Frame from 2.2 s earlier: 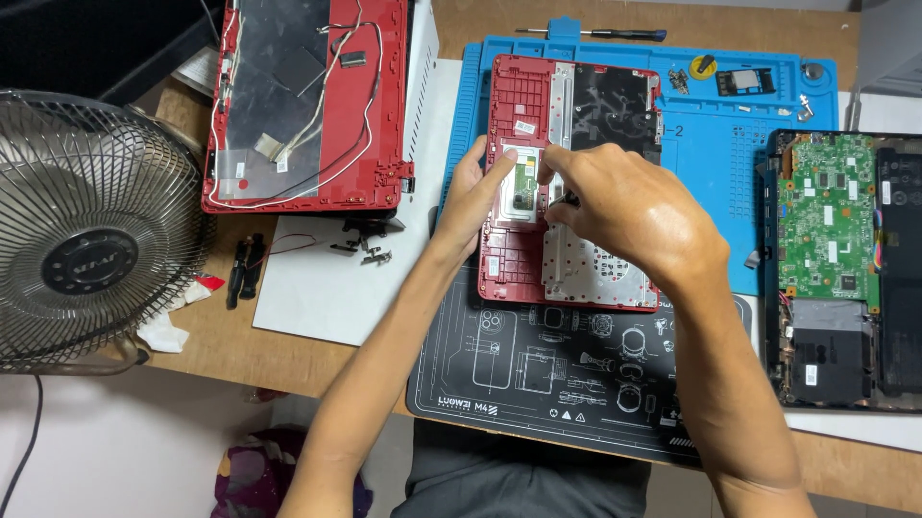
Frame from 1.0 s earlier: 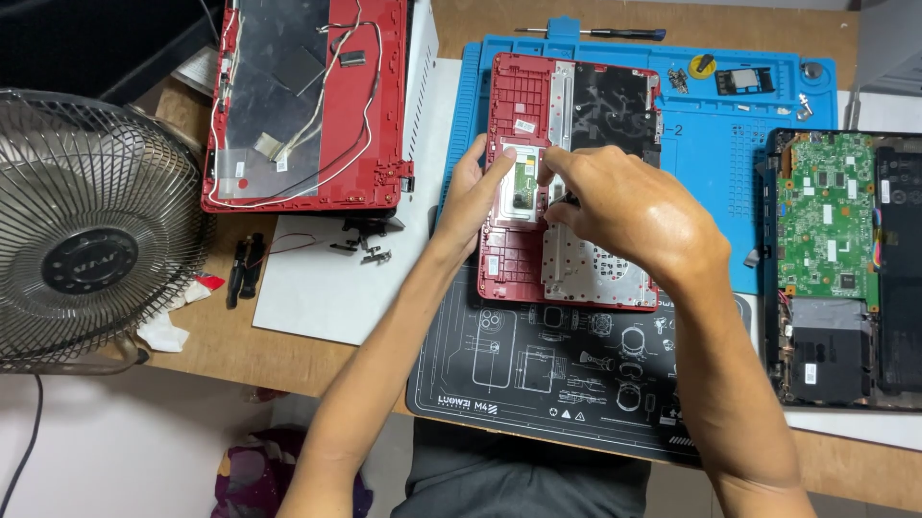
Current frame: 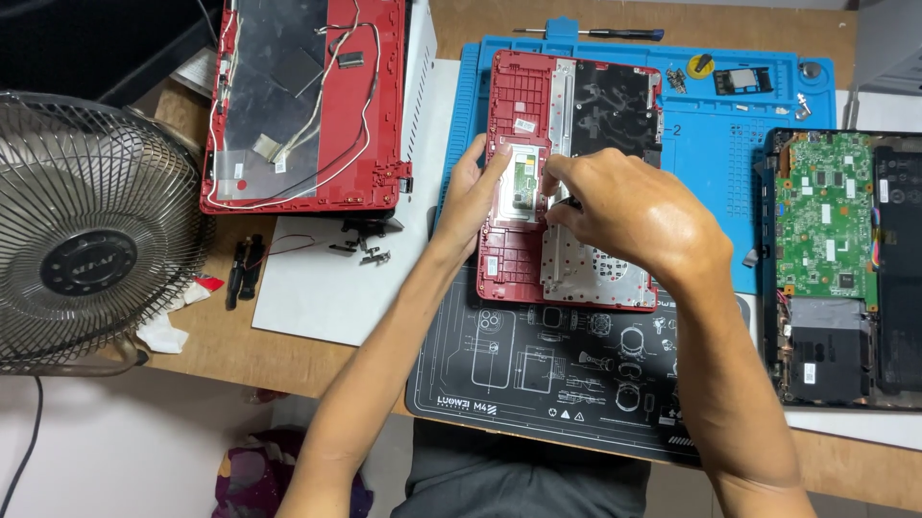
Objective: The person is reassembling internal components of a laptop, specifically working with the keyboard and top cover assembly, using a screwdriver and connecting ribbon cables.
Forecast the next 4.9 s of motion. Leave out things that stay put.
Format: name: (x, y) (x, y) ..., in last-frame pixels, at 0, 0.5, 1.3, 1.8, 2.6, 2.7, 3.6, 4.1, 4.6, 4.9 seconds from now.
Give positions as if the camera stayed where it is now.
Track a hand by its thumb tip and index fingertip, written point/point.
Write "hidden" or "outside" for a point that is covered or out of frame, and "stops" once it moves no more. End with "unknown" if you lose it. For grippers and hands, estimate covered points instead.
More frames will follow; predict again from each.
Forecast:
red laptop keyboard top cover: (571, 181) (570, 181) (573, 176) (573, 174) (583, 152) (581, 151) (570, 150) (616, 192) (602, 182) (599, 184)
dark metal precision screwdriver: (571, 201) (572, 202) (575, 202) (578, 198) (662, 142) (670, 138) (692, 124) (687, 122) (689, 125) (683, 129)
left hand: (510, 145)/(481, 131) (510, 146)/(486, 127) (507, 144)/(490, 123) (503, 143)/(474, 130) (523, 170)/(504, 120) (524, 173)/(506, 124) (550, 204)/(544, 196) (594, 245)/(591, 237) (585, 230)/(582, 223) (578, 243)/(571, 249)
right hand: (558, 217)/(556, 202) (556, 216)/(557, 202) (558, 219)/(564, 202) (553, 206)/(567, 202) (637, 152)/(633, 140) (649, 145)/(643, 138) (679, 136)/(676, 109) (677, 134)/(675, 119) (680, 137)/(677, 119) (673, 142)/(671, 129)

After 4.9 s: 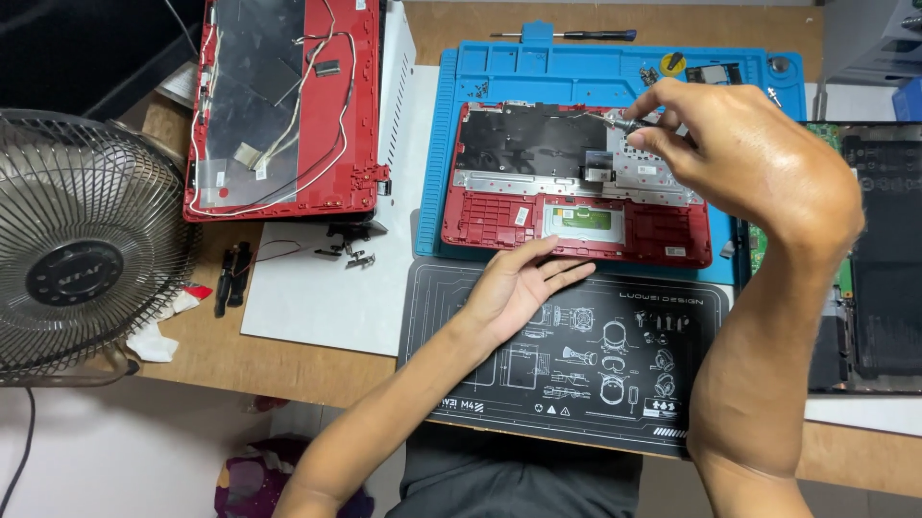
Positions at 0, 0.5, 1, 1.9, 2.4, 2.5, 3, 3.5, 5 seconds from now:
dark metal precision screwdriver: (648, 127) (535, 187) (407, 277) (289, 273) (297, 268) (297, 267) (296, 274) (282, 282) (282, 282)
small black wired laptop speaker: (241, 273) (241, 273) (241, 273) (241, 273) (241, 273) (241, 273) (241, 273) (241, 273) (220, 289)
left hand: (555, 241)/(549, 247) (509, 304)/(524, 268) (436, 310)/(423, 279) (295, 274)/(282, 265) (303, 270)/(289, 267) (303, 271)/(289, 268) (301, 281)/(284, 273) (240, 288)/(222, 279) (222, 316)/(199, 286)
right hand: (639, 139)/(638, 127) (537, 201)/(524, 188) (405, 292)/(409, 266) (375, 267)/(369, 246) (376, 280)/(371, 273) (376, 281)/(373, 274) stops

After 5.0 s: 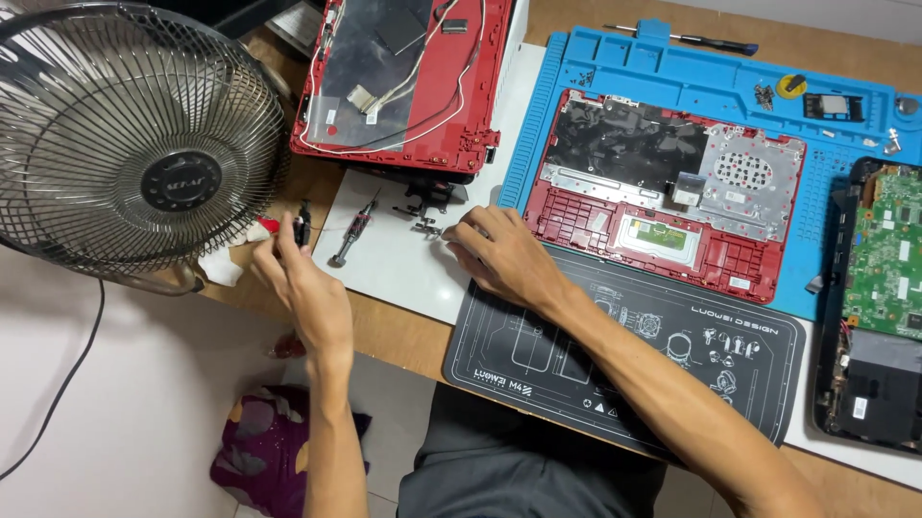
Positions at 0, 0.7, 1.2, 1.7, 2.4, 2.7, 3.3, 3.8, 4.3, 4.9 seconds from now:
small black wired laptop speaker: (298, 230) (619, 231) (557, 163) (564, 170) (556, 171) (556, 169) (554, 174) (555, 173) (552, 179) (556, 182)
small black wired laptop speaker: (305, 224) (674, 228) (771, 196) (763, 202) (752, 222) (745, 225) (752, 212) stops
left hand: (304, 251)/(290, 218) (608, 235)/(646, 203) (561, 169)/(586, 119) (571, 172)/(571, 118) (561, 173)/(569, 129) (562, 171)/(565, 132) (564, 173)/(572, 134) stops
right hand: (455, 248)/(456, 243) (643, 236)/(631, 215) (729, 199)/(811, 165) (734, 201)/(786, 165) (738, 199)/(771, 156) (727, 198)/(765, 166) (660, 236)/(652, 227) (655, 250)/(641, 244) (639, 260)/(626, 255) (628, 251)/(616, 242)

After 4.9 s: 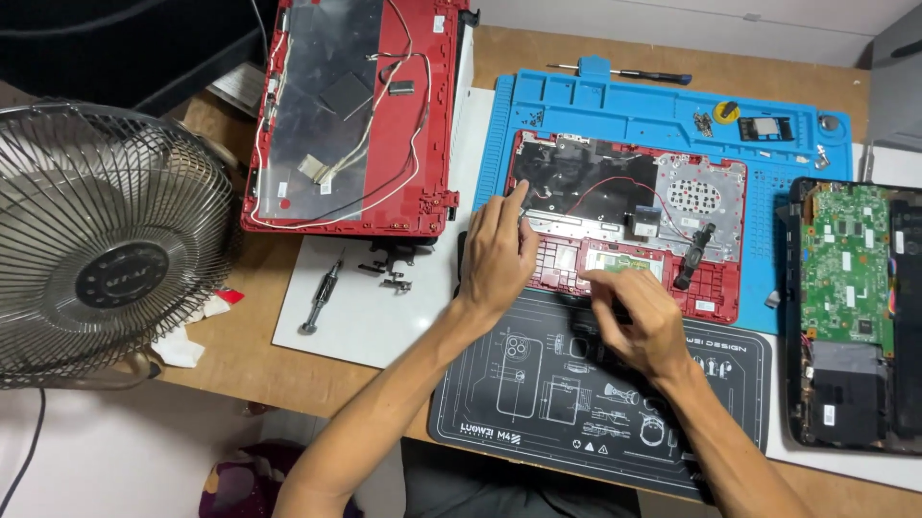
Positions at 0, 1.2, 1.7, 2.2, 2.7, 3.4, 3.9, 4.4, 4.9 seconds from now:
small black wired laptop speaker: (520, 230) (516, 222) (505, 231) (506, 237) (508, 237) (509, 234) (511, 242) (503, 255) (505, 253)
left hand: (523, 221)/(527, 184) (524, 211)/(527, 173) (514, 225)/(510, 191) (514, 233)/(511, 200) (515, 237)/(515, 207) (491, 226)/(513, 216) (496, 242)/(528, 221) (501, 252)/(523, 230) (489, 259)/(527, 230)
right hand: (598, 287)/(585, 281) (557, 214)/(551, 199) (549, 222)/(549, 220) (543, 233)/(545, 229) stops

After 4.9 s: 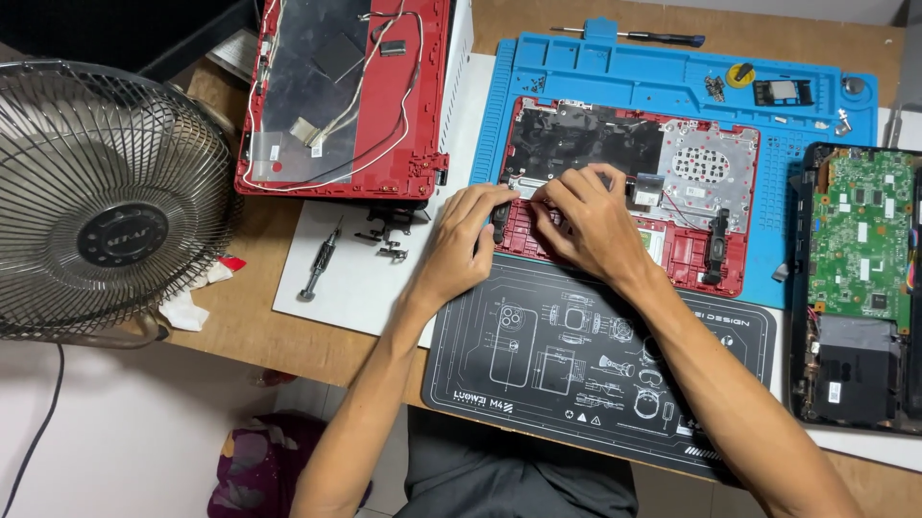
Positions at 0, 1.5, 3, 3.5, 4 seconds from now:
left hand: (483, 226)/(520, 196) (487, 232)/(516, 185) (514, 232)/(521, 204) (516, 228)/(520, 203) (514, 224)/(519, 204)

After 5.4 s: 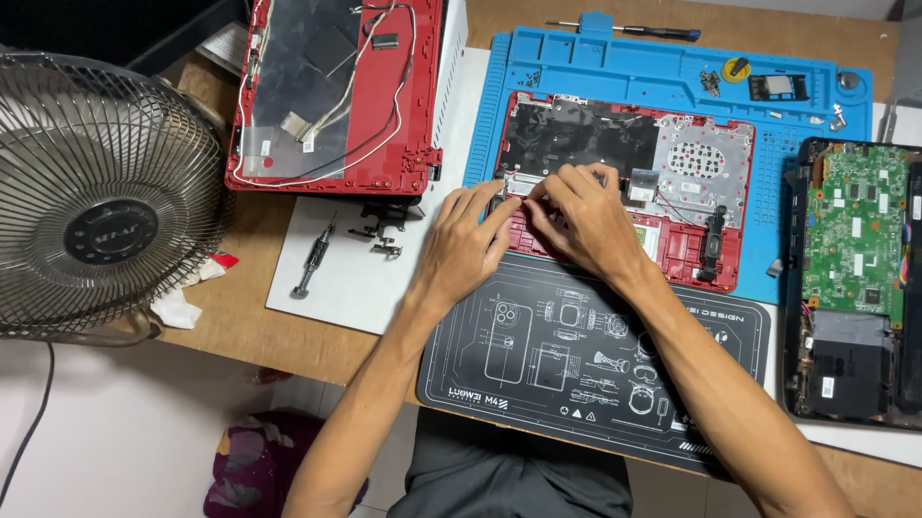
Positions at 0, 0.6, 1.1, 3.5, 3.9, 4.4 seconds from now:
left hand: (505, 220)/(518, 203) (503, 221)/(519, 206) (503, 221)/(519, 206) outside (519, 250)/(538, 256) (559, 198)/(560, 195)
right hand: (533, 202)/(540, 200) (536, 207)/(537, 200) (537, 206)/(538, 202) (551, 204)/(557, 202) (591, 206)/(592, 202) (653, 199)/(642, 165)

